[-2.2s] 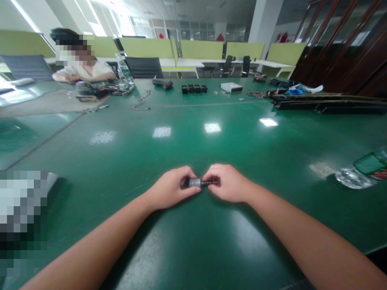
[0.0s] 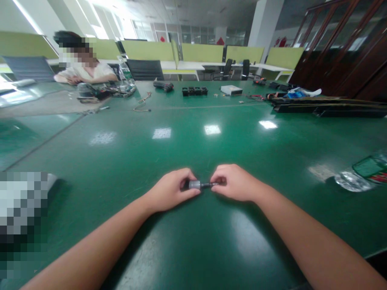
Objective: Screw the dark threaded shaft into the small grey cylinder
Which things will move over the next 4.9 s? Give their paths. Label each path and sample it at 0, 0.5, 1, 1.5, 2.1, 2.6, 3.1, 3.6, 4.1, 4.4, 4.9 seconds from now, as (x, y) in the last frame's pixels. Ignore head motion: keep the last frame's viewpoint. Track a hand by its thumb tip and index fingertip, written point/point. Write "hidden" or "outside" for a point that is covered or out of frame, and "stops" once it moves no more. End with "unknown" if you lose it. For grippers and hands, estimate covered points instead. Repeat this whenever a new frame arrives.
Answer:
right hand: (214, 189)/(212, 186) (216, 188)/(215, 186) (224, 184)/(222, 183) (214, 186)/(212, 185) (212, 191)/(203, 180) (210, 190)/(204, 183) (206, 189)/(202, 187) (204, 189)/(201, 187) (204, 190)/(200, 188) (205, 190)/(200, 187) (207, 190)/(203, 188)

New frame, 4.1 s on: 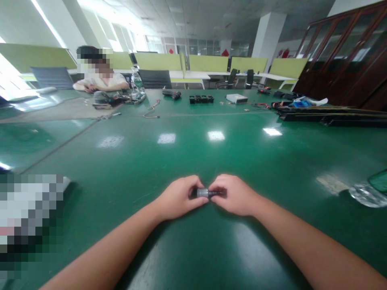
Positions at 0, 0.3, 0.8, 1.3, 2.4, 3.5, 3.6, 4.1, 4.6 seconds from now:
right hand: (213, 198)/(209, 196) (214, 199)/(209, 195) (216, 199)/(212, 196) (217, 198)/(213, 196) (222, 198)/(220, 196) (227, 196)/(226, 195) (222, 196)/(220, 195) (220, 199)/(211, 191) (216, 199)/(210, 194)

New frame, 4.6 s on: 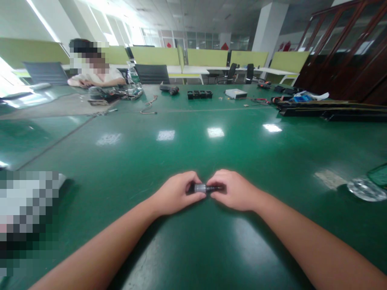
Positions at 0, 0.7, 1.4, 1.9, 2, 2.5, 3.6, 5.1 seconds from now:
right hand: (213, 195)/(207, 190) (214, 193)/(209, 191) (217, 193)/(213, 192) (218, 193)/(215, 191) (219, 192)/(216, 191) (220, 191)/(218, 191) (232, 191)/(229, 191) (219, 196)/(203, 178)

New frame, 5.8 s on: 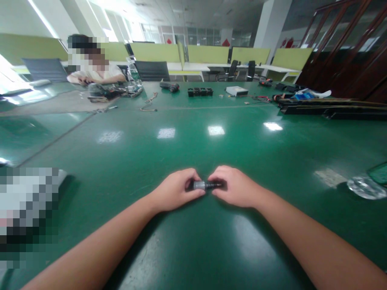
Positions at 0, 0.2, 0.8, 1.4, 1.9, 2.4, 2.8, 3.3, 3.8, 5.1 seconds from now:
right hand: (215, 191)/(210, 185) (214, 192)/(209, 186) (211, 191)/(208, 188) (213, 190)/(209, 189) (214, 190)/(210, 189) (214, 190)/(211, 189) (215, 189)/(211, 189) (217, 189)/(213, 188) (219, 189)/(215, 188) (227, 187)/(223, 188)

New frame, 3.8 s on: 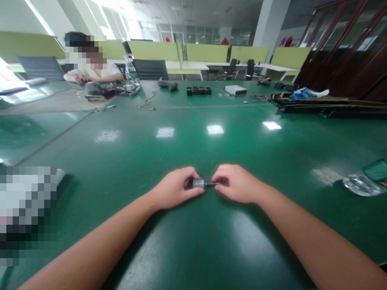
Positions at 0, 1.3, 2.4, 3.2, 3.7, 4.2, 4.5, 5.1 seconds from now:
right hand: (218, 187)/(213, 186) (225, 185)/(221, 186) (219, 188)/(206, 175) (213, 189)/(209, 184) (211, 188)/(207, 186) (214, 188)/(209, 186) (214, 187)/(209, 186) (217, 187)/(212, 187)

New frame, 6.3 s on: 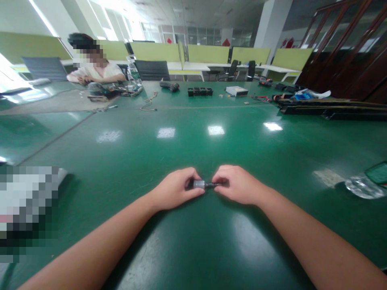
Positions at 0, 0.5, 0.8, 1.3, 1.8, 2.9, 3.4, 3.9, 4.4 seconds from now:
right hand: (217, 188)/(215, 188) (218, 188)/(216, 188) (220, 188)/(217, 187) (223, 188)/(220, 186) (227, 186)/(223, 185) (211, 191)/(208, 184) (213, 191)/(209, 184) (213, 190)/(209, 186) (215, 188)/(211, 188)

